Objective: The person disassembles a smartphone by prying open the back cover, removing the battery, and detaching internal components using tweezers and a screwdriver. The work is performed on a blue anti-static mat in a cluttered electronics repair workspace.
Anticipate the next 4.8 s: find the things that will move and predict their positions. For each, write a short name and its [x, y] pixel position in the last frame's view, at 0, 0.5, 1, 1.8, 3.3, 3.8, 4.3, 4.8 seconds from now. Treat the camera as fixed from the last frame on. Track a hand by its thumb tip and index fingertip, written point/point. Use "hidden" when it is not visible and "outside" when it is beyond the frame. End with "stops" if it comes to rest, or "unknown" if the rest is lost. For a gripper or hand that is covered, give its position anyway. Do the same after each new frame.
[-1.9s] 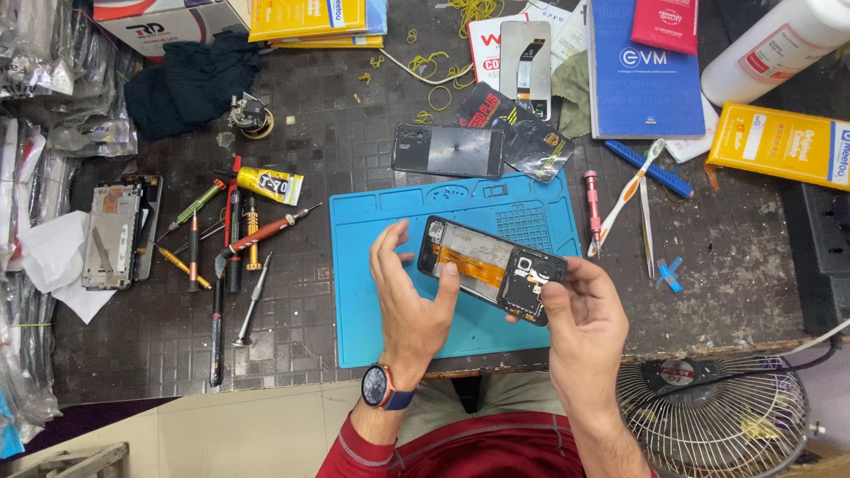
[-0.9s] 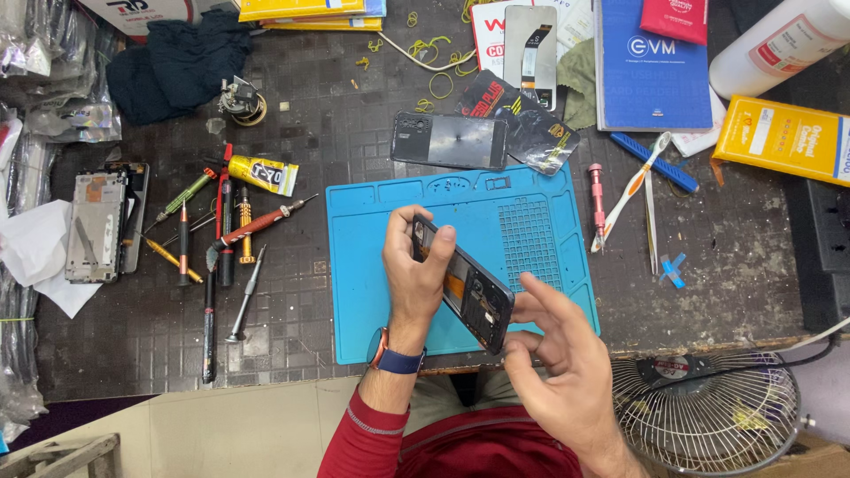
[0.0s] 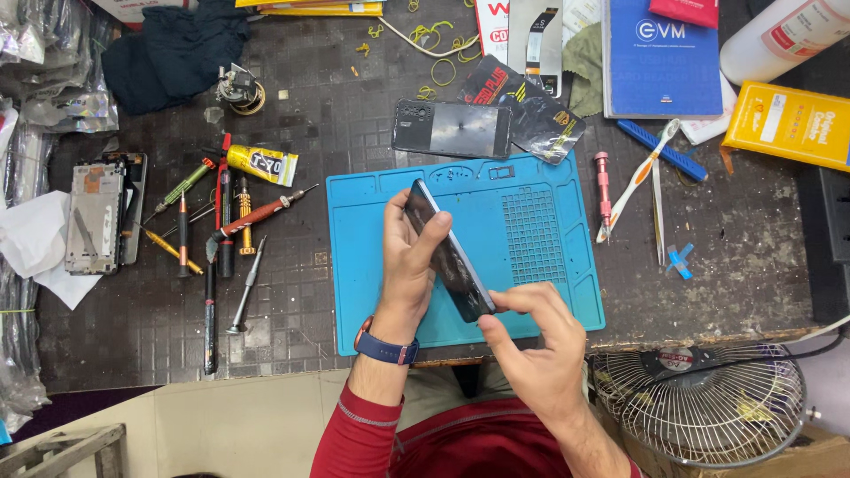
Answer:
left hand: [444, 217]/[422, 187] [437, 215]/[414, 190] [440, 221]/[412, 186] [453, 237]/[411, 188] [461, 257]/[420, 201] [464, 262]/[428, 207] [466, 285]/[431, 210] [476, 278]/[445, 208]
right hand: [486, 320]/[496, 298] [489, 316]/[489, 289] [491, 314]/[492, 298] [488, 323]/[492, 321] [472, 291]/[474, 282] [472, 271]/[469, 241] [462, 261]/[466, 251] [482, 259]/[486, 255]

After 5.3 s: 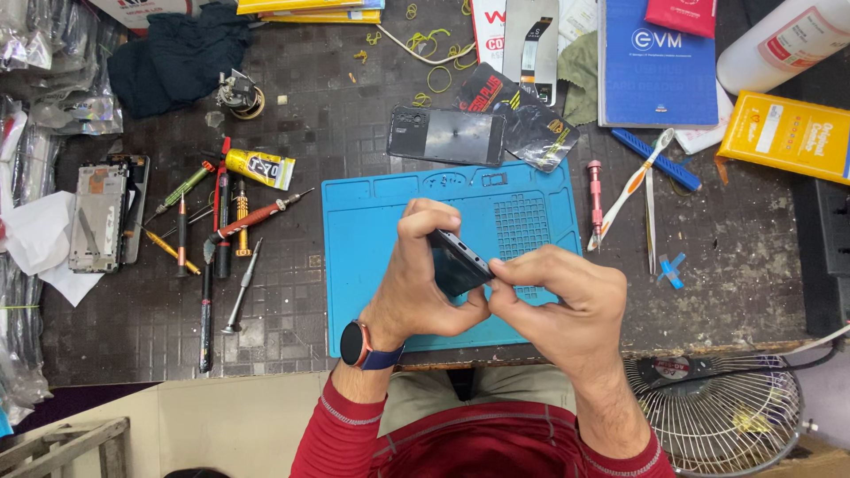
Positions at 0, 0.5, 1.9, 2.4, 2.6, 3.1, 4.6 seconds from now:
smartphone body with orange flex cable: [460, 264] [492, 292] [479, 286] [483, 293] [483, 294] [481, 284] [449, 280]
black phone midframe: [464, 255] [498, 287] [482, 276] [486, 284] [485, 285] [483, 277] [449, 278]
left hand: [477, 284]/[448, 221] [489, 306]/[486, 257] [469, 304]/[491, 261] [465, 305]/[499, 268] [464, 305]/[499, 268] [473, 297]/[499, 265] [477, 296]/[403, 242]
right hand: [496, 281]/[501, 266] [531, 311]/[533, 298] [519, 298]/[516, 283] [529, 294]/[523, 281] [533, 292]/[527, 283] [534, 289]/[524, 272] [509, 309]/[497, 290]

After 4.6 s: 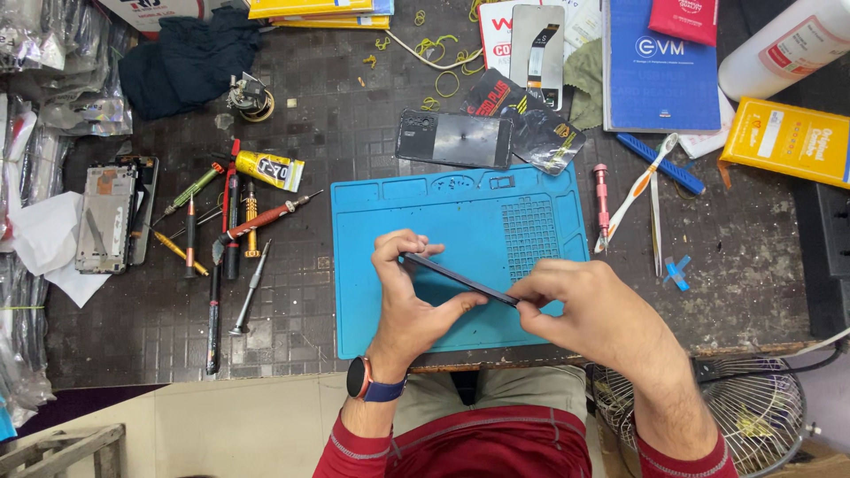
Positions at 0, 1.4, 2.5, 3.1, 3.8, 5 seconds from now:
smartphone body with orange flex cable: [462, 280] [482, 284] [462, 264] [453, 256] [452, 257] [467, 254]
black phone midframe: [462, 278] [482, 282] [465, 261] [456, 254] [457, 253] [468, 252]
left hand: [489, 296]/[417, 241] [485, 293]/[452, 257] [483, 293]/[444, 205] [467, 274]/[436, 195] [468, 289]/[437, 190] [504, 297]/[470, 210]
right hand: [522, 309]/[510, 291] [498, 301]/[508, 291] [488, 301]/[493, 284] [502, 318]/[498, 290] [500, 318]/[494, 288] [498, 294]/[499, 269]

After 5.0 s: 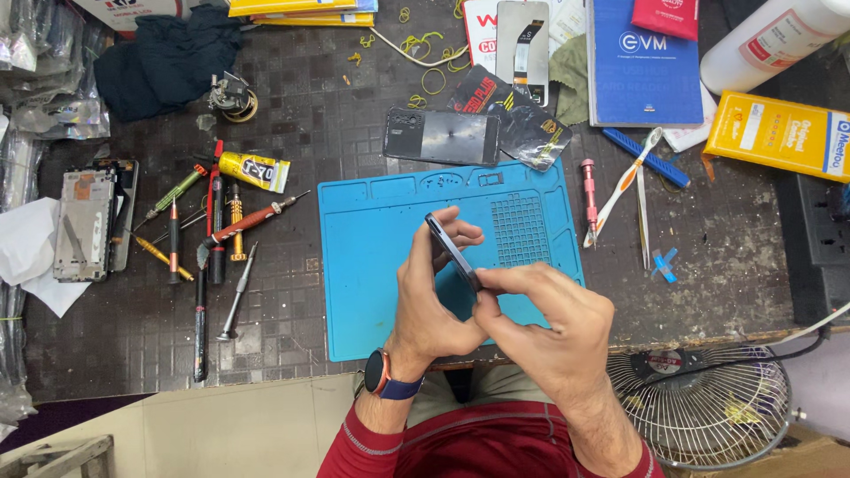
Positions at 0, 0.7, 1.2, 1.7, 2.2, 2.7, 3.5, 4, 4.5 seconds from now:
smartphone body with orange flex cable: [453, 254] [463, 258] [465, 274] [471, 283] [474, 283] [489, 297] [492, 306] [476, 304] [408, 280]
black phone midframe: [454, 251] [466, 254] [469, 270] [475, 280] [478, 280] [498, 291] [502, 277] [494, 279] [517, 258]
left hand: [491, 295]/[455, 208] [499, 302]/[463, 217] [496, 309]/[459, 221] [486, 301]/[464, 230] [499, 310]/[465, 224] [495, 303]/[502, 252] [493, 293]/[497, 261] [479, 298]/[472, 253] [436, 302]/[382, 226]
right hand: [485, 293]/[485, 268] [491, 293]/[503, 281] [494, 303]/[505, 277] [501, 312]/[511, 299] [510, 312]/[512, 295] [520, 312]/[511, 272] [536, 285]/[537, 272] [527, 276]/[519, 255] [548, 255]/[545, 232]

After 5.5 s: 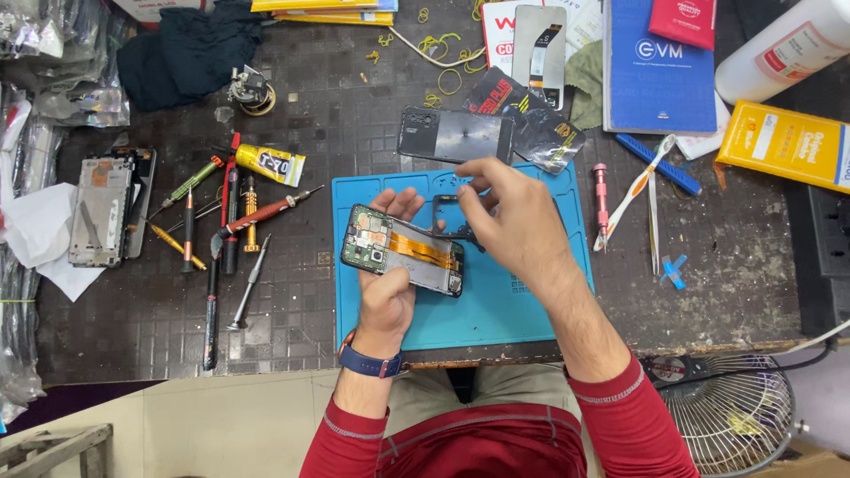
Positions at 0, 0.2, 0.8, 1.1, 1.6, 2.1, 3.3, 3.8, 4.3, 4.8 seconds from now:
smartphone body with orange flex cable: [404, 251] [402, 251] [404, 253] [408, 248] [412, 248] [413, 251] [466, 280] [466, 284] stops
black phone midframe: [456, 218] [468, 216] [487, 154] [479, 136] [486, 140] stops
small black motherboard cover plate: [486, 228] [486, 228] [486, 228] [486, 228] [487, 225] [495, 231] [500, 142] stops
left hand: [404, 275]/[393, 192] [404, 274]/[391, 192] [409, 274]/[394, 196] [412, 273]/[402, 195] [416, 279]/[409, 205] [417, 280]/[409, 206] [448, 273]/[462, 220] [466, 255]/[472, 229] [470, 258]/[482, 246] [474, 258]/[480, 241]
right hand: [464, 193]/[465, 172] [488, 236]/[490, 178] [505, 206]/[521, 135] [492, 178]/[501, 114] [498, 245]/[486, 208] [501, 250]/[501, 213] [540, 210]/[552, 191] [526, 272]/[526, 265] [516, 276]/[520, 263] [516, 275]/[519, 262]

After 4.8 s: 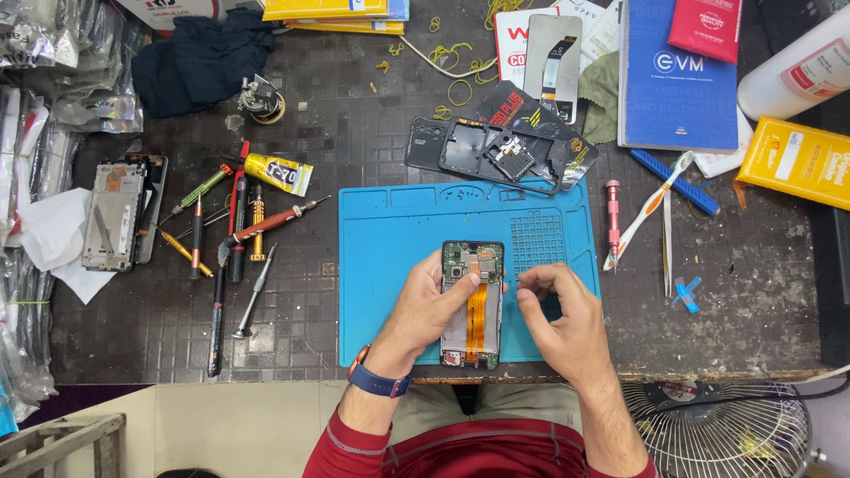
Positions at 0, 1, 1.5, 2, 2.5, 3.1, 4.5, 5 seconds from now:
left hand: [480, 274]/[487, 256] [473, 270]/[492, 259] [475, 272]/[493, 257] [483, 282]/[493, 256] [485, 292]/[493, 258] stops
right hand: [522, 292]/[526, 279] [512, 274]/[514, 263] [503, 269]/[505, 259] [508, 262]/[505, 263] [504, 268]/[511, 259] [517, 259]/[520, 261] [516, 282]/[522, 279] [515, 282]/[524, 285]

